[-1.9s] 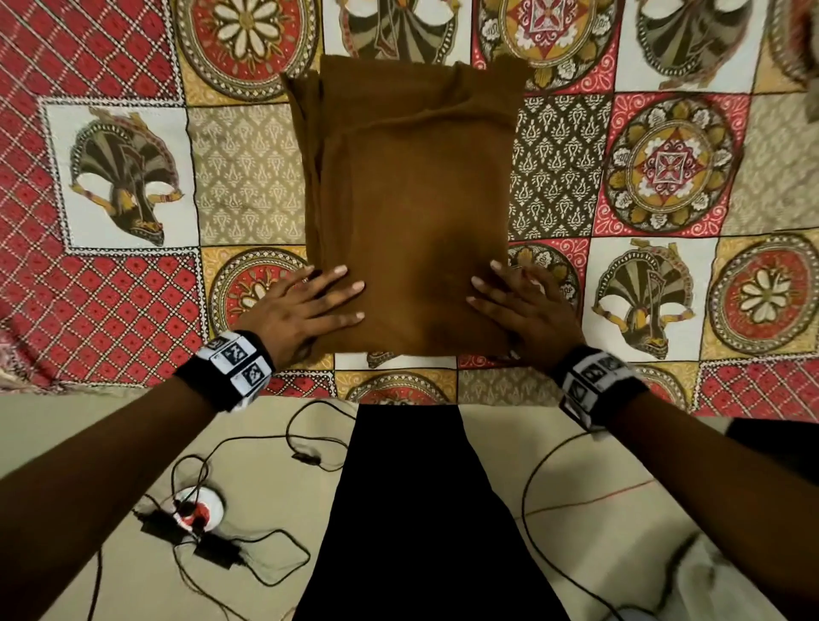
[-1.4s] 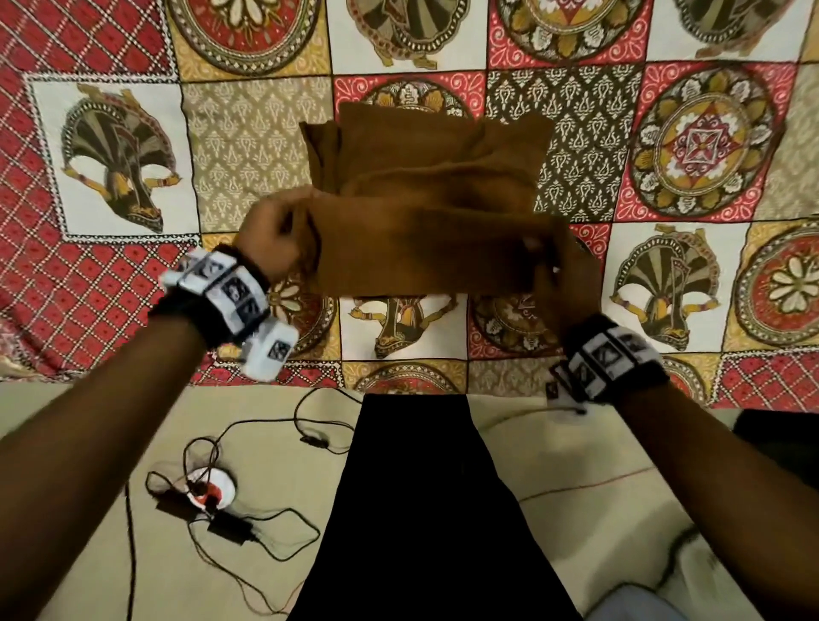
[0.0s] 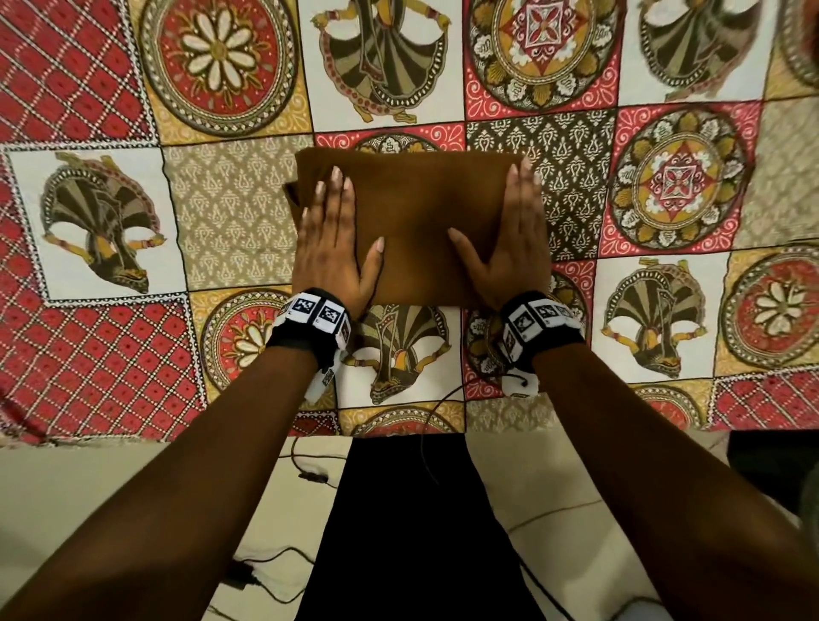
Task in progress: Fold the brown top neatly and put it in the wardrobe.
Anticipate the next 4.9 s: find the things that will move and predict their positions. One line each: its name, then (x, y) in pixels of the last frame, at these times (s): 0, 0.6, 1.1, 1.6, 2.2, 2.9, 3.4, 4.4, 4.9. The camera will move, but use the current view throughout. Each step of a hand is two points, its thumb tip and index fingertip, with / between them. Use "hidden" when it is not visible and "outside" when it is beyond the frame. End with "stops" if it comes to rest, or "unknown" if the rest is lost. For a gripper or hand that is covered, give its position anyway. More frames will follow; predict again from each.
left hand: (378, 237)/(340, 185) (309, 215)/(304, 222) (371, 217)/(370, 235) outside unknown
right hand: (459, 224)/(519, 175) (498, 223)/(499, 227) (492, 234)/(490, 227) (10, 237)/(158, 195) unknown

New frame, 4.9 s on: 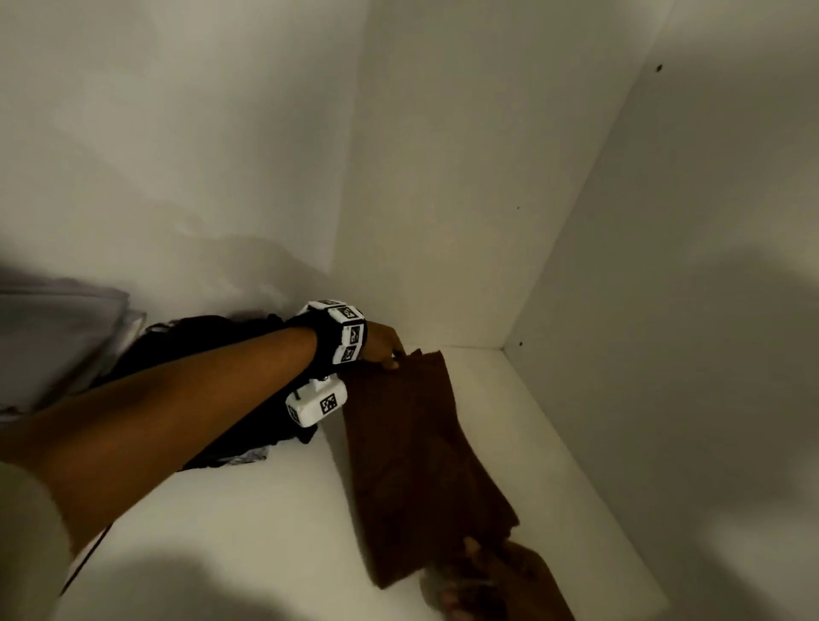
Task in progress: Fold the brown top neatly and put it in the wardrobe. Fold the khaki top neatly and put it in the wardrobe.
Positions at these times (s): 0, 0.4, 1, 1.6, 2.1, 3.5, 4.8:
brown top: (416, 461) (407, 457) (353, 409) (361, 450) hidden hidden hidden
left hand: (400, 360)/(398, 347) (373, 406)/(365, 385) outside outside outside unknown
right hand: (470, 552)/(463, 559) (430, 527)/(432, 465) (350, 461)/(365, 411) outside/(434, 608) unknown

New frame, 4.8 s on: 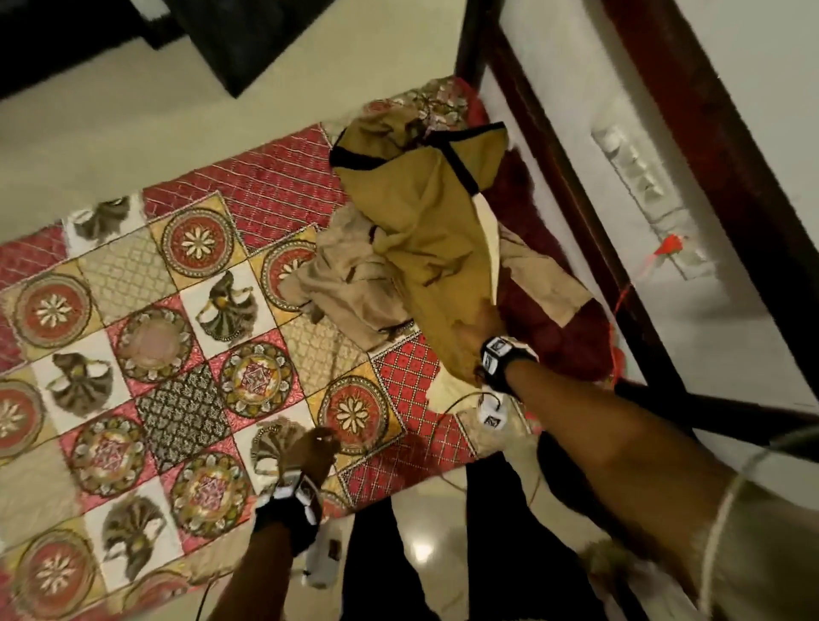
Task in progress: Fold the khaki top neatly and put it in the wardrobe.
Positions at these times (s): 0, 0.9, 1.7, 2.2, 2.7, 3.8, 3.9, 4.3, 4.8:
khaki top with black collar and trim: (429, 237) (438, 200) outside outside outside outside outside outside outside
left hand: (332, 449)/(337, 444) (397, 418)/(385, 424) outside unknown
right hand: (449, 322)/(480, 303) (458, 174)/(433, 163) unknown

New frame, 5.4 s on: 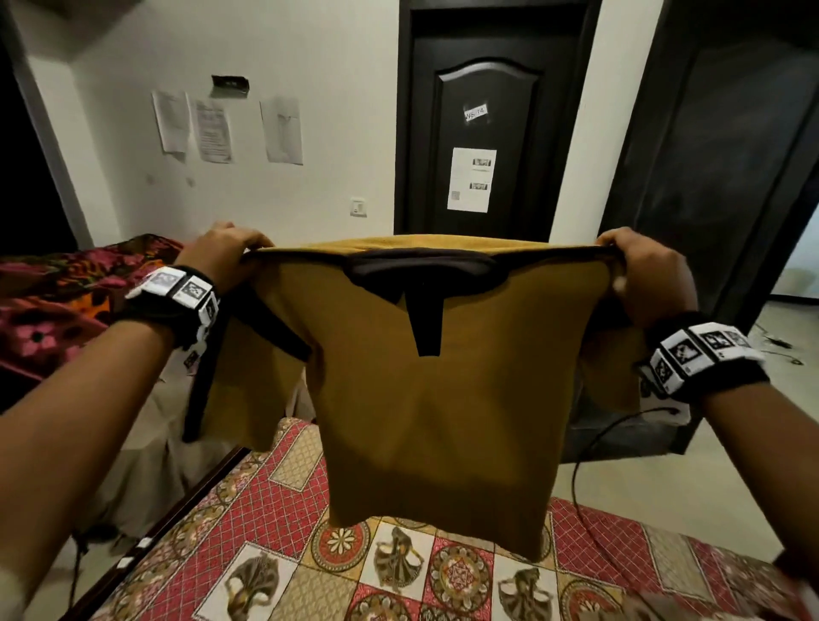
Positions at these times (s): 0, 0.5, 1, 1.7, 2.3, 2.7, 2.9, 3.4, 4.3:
khaki top with black collar and trim: (433, 391) (421, 459) (399, 591) (401, 617) (400, 614) outside stops
left hand: (252, 262)/(264, 250) (234, 369)/(246, 347) (208, 409)/(208, 406) (323, 589)/(305, 596) outside outside outside outside outside
right hand: (620, 267)/(602, 244) (627, 405)/(606, 388) (601, 484)/(597, 486) outside outside outside outside outside outside

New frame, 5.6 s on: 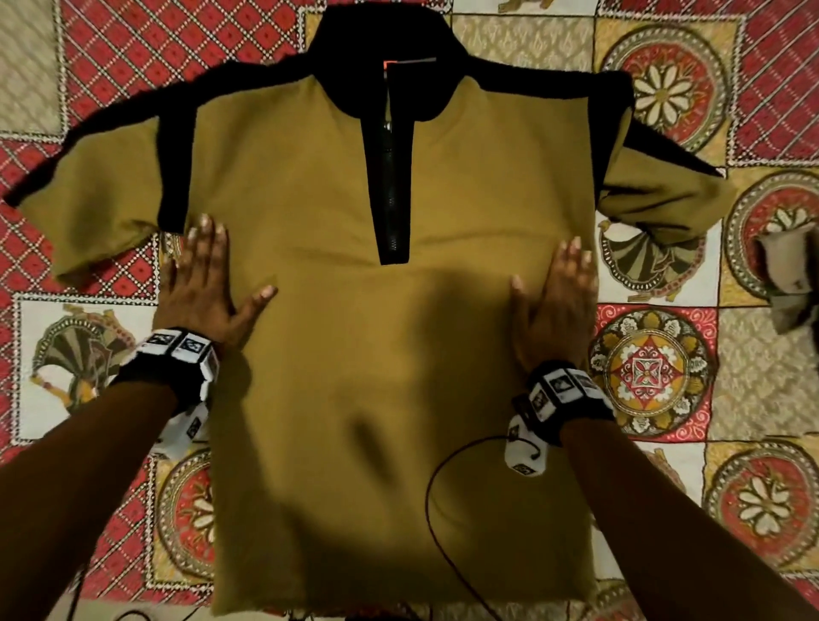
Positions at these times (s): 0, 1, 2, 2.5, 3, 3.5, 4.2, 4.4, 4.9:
khaki top with black collar and trim: (399, 333) (399, 333) (433, 336) (436, 335) (440, 333) (420, 332) (409, 335) stops
left hand: (267, 285)/(216, 229) (288, 206)/(230, 148) (619, 252)/(599, 219) (651, 234)/(649, 219) (620, 218)/(627, 144) (603, 210)/(623, 133) (620, 240)/(625, 166) (544, 301)/(527, 255) (288, 313)/(252, 261)
right hand: (521, 278)/(567, 249) (583, 216)/(626, 188) (784, 195)/(784, 193) (697, 217)/(724, 161) (768, 177)/(783, 180) (667, 203)/(670, 160) (708, 261)/(772, 198) (734, 244)/(786, 201) (378, 305)/(381, 249)

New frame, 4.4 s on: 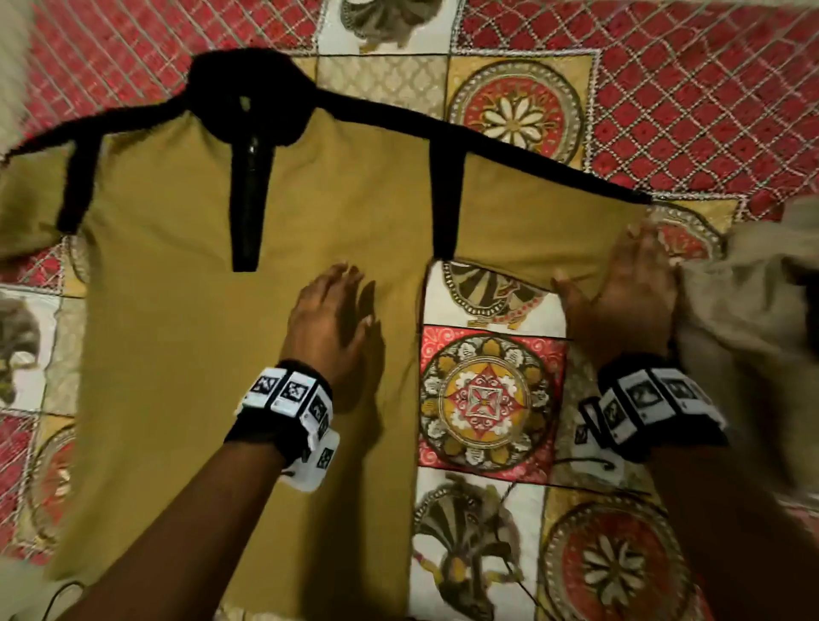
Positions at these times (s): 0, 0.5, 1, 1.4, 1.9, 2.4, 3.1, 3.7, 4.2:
khaki top with black collar and trim: (250, 339) (250, 339) (189, 332) (189, 330) (209, 333) (252, 334) stops
left hand: (368, 318)/(356, 273) (135, 309)/(112, 262) outside outside outside/(2, 224) outside (32, 251)/outside (111, 204)/(105, 160) (136, 215)/(94, 140)
right hand: (561, 275)/(631, 234) (222, 309)/(230, 259) (94, 228)/(77, 172) (105, 233)/(88, 172) (49, 206)/(62, 150) (40, 234)/(65, 151) (52, 261)/(63, 154) (119, 201)/(129, 165) (159, 192)/(209, 118)

